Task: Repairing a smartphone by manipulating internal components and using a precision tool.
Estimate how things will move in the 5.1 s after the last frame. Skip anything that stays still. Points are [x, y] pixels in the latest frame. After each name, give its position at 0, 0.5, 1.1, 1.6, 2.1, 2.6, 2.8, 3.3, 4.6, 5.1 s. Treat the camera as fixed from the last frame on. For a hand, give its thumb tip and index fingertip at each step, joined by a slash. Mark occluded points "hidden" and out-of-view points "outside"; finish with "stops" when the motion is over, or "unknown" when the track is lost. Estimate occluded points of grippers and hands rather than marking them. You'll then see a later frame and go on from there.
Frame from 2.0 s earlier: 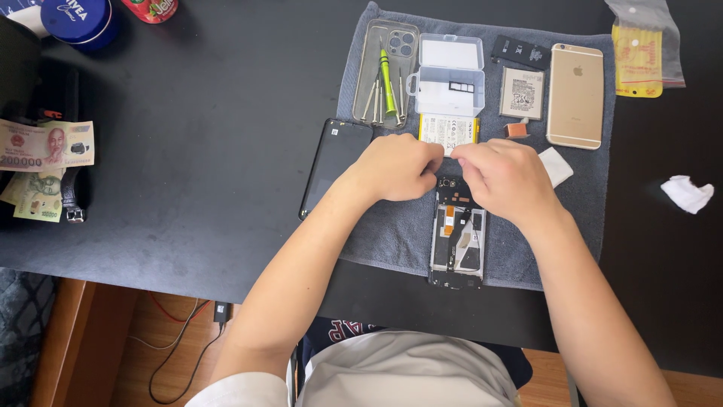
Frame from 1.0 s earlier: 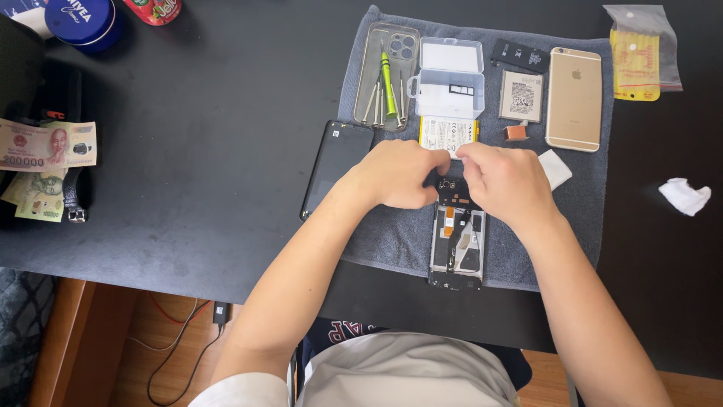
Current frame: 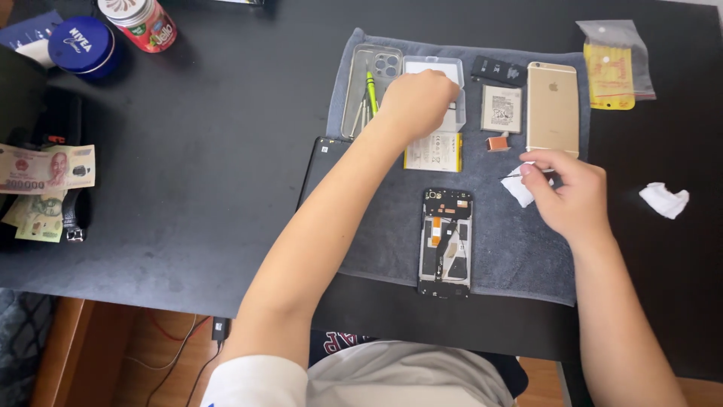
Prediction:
thin silver precision screwdriver: [524, 174] [521, 175] [521, 178] [519, 179] [519, 179] [517, 179] [519, 179] [519, 180] [511, 182] [498, 190]
left hand: [419, 101]/[434, 109] [424, 109]/[442, 112] [426, 104]/[440, 112] [426, 102]/[435, 108] [415, 100]/[430, 110] [417, 99]/[427, 103] [419, 100]/[427, 104] [430, 97]/[440, 104] [437, 136]/[441, 139] [434, 173]/[441, 172]
right hand: [527, 168]/[524, 161] [524, 169]/[519, 163] [524, 171]/[518, 167] [523, 172]/[517, 168] [522, 172]/[515, 169] [522, 173]/[515, 169] [522, 172]/[515, 169] [522, 172]/[517, 170] [517, 174]/[510, 171] [501, 182]/[494, 181]

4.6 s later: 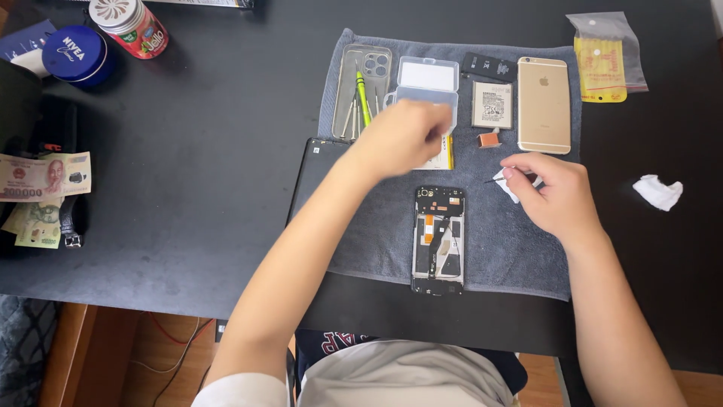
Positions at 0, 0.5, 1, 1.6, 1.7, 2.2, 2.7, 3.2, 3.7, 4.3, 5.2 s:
thin silver precision screwdriver: [505, 179] [491, 187] [495, 186] [490, 186] [491, 185] [492, 185] [486, 181] [484, 181] [485, 181] [483, 185] [470, 181]
left hand: [429, 135]/[432, 138] [427, 172]/[434, 171] [423, 175]/[427, 174] [427, 172]/[433, 176] [428, 170]/[434, 175] [418, 167]/[422, 167] [450, 180]/[456, 172] [450, 180]/[460, 175] [451, 177]/[462, 161] [457, 189]/[474, 168] [455, 190]/[477, 145]
right hand: [510, 171]/[503, 167] [495, 179]/[487, 179] [499, 178]/[492, 179] [495, 177]/[488, 178] [494, 176]/[488, 178] [496, 176]/[489, 178] [489, 175]/[485, 170] [489, 176]/[485, 173] [489, 177]/[484, 175] [486, 176]/[481, 172] [471, 174]/[477, 173]

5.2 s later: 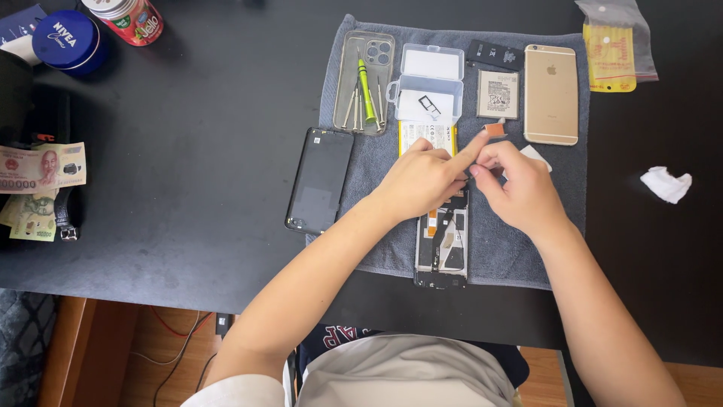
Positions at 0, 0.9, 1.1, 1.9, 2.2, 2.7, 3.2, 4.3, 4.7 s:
thin silver precision screwdriver: [474, 173] [466, 176] [466, 177] [483, 165] [500, 158] [496, 162] stops
left hand: [458, 182]/[482, 135] [442, 181]/[469, 129] [447, 183]/[471, 130] [456, 172]/[487, 130] [451, 166]/[469, 129] [449, 161]/[463, 140] [442, 165]/[463, 135] [453, 169]/[465, 144] [454, 173]/[467, 149]
right hand: [476, 166]/[482, 164] [470, 169]/[467, 172] [471, 168]/[470, 172] [482, 156]/[484, 156] [491, 151]/[499, 149] [488, 155]/[493, 151] stops

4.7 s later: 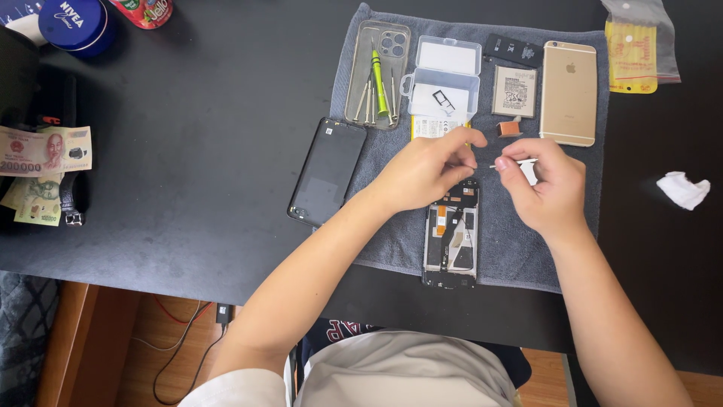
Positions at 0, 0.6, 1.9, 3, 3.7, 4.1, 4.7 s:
thin silver precision screwdriver: [508, 164] [480, 168] [474, 173] [475, 177] [475, 178] [473, 176] [468, 165]
left hand: [467, 170]/[482, 146] [464, 182]/[480, 165] [462, 180]/[477, 162] [452, 175]/[470, 161] [445, 173]/[474, 156] [445, 173]/[475, 157] [445, 173]/[469, 161]
right hand: [501, 154]/[506, 150] [486, 161]/[486, 163] [479, 167]/[475, 168] [480, 169]/[478, 175] [486, 172]/[484, 176] [484, 173]/[479, 175] [482, 164]/[474, 161]

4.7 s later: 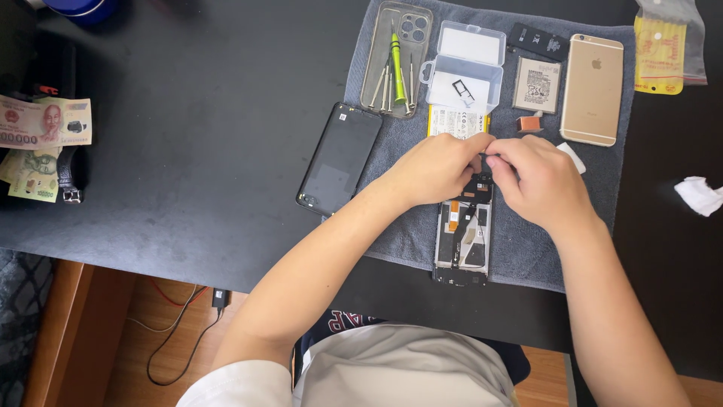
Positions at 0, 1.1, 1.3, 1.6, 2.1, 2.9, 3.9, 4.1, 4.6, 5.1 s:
thin silver precision screwdriver: [485, 159] [482, 158] [482, 158] [481, 158] [482, 157] [500, 167] [544, 153] [539, 153] [508, 179] [505, 172]
left hand: [460, 166]/[486, 155] [459, 166]/[491, 150] [458, 167]/[491, 149] [460, 167]/[491, 150] [467, 171]/[486, 154] [466, 170]/[490, 147] [461, 204]/[497, 164] [463, 202]/[494, 164] [458, 194]/[490, 164] [456, 157]/[468, 146]
right hand: [499, 158]/[491, 155] [503, 161]/[490, 157] [499, 157]/[492, 160] [498, 157]/[489, 158] [500, 153]/[488, 155] [514, 148]/[504, 142] [549, 156]/[545, 153] [544, 158]/[540, 156] [530, 169]/[518, 154] [510, 187]/[502, 165]

